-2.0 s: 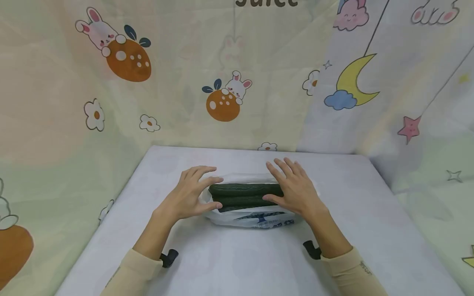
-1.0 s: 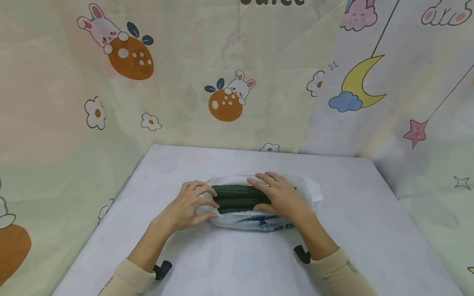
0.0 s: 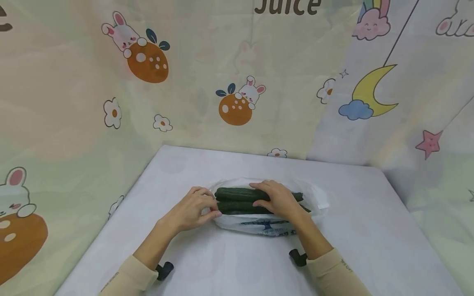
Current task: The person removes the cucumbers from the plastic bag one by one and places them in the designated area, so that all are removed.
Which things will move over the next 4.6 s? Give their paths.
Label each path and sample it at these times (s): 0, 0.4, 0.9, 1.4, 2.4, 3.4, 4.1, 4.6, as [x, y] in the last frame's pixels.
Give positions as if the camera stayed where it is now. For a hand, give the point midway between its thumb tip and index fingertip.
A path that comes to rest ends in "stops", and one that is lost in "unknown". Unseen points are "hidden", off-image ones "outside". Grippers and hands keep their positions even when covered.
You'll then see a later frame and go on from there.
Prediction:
dark green cucumber: [258, 194] [259, 195] [266, 186] [273, 176] [335, 179] [382, 199] [396, 209] [399, 215]
right hand: [253, 197] [252, 199] [257, 190] [265, 179] [325, 178] [380, 197] [396, 206] [402, 212]

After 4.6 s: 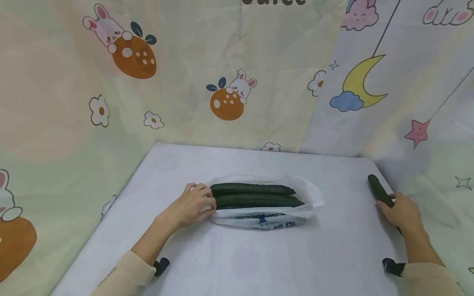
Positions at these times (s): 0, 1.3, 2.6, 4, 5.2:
dark green cucumber: [389, 204] [385, 213] stops
right hand: [392, 201] [384, 198] [339, 173] [296, 170] [263, 188]

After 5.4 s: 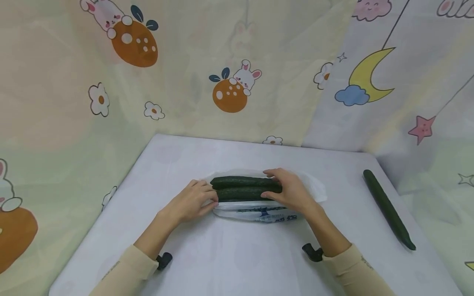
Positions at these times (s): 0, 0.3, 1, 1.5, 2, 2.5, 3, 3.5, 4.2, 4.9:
curved dark green cucumber: [258, 194] [258, 194] [258, 195] [259, 195] [259, 195] [261, 193] [262, 188] [266, 183] [262, 170] [276, 145]
right hand: [265, 185] [264, 188] [259, 194] [258, 198] [256, 197] [259, 194] [262, 190] [263, 186] [265, 173] [283, 150]

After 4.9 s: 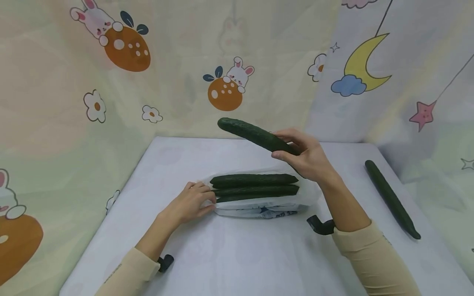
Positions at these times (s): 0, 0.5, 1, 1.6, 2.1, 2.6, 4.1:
curved dark green cucumber: [270, 141] [287, 122] [309, 101] [325, 122] [334, 141] [345, 156] [370, 186]
right hand: [276, 146] [294, 128] [315, 110] [330, 126] [336, 140] [345, 151] [370, 174]

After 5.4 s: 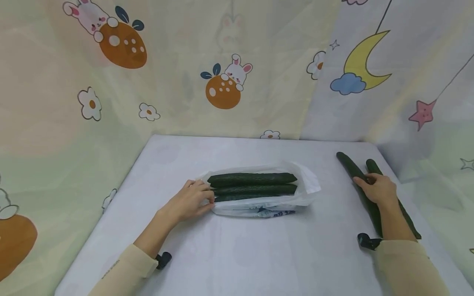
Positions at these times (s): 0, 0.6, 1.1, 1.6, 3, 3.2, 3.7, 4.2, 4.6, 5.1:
right hand: [366, 177] [366, 170] [351, 161] [339, 156] [296, 158] [288, 160] [272, 169] [264, 176] [259, 178] [255, 176]

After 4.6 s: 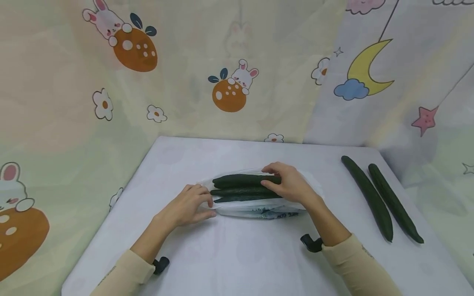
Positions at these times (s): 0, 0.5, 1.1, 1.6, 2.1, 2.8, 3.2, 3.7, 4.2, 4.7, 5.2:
long dark green cucumber: [256, 180] [256, 180] [255, 180] [254, 183] [254, 188] [251, 181] [248, 171] [247, 164] [242, 151] [248, 140] [259, 118]
right hand: [264, 179] [260, 177] [258, 179] [255, 185] [253, 189] [251, 184] [250, 174] [250, 166] [248, 155] [253, 144] [263, 124]

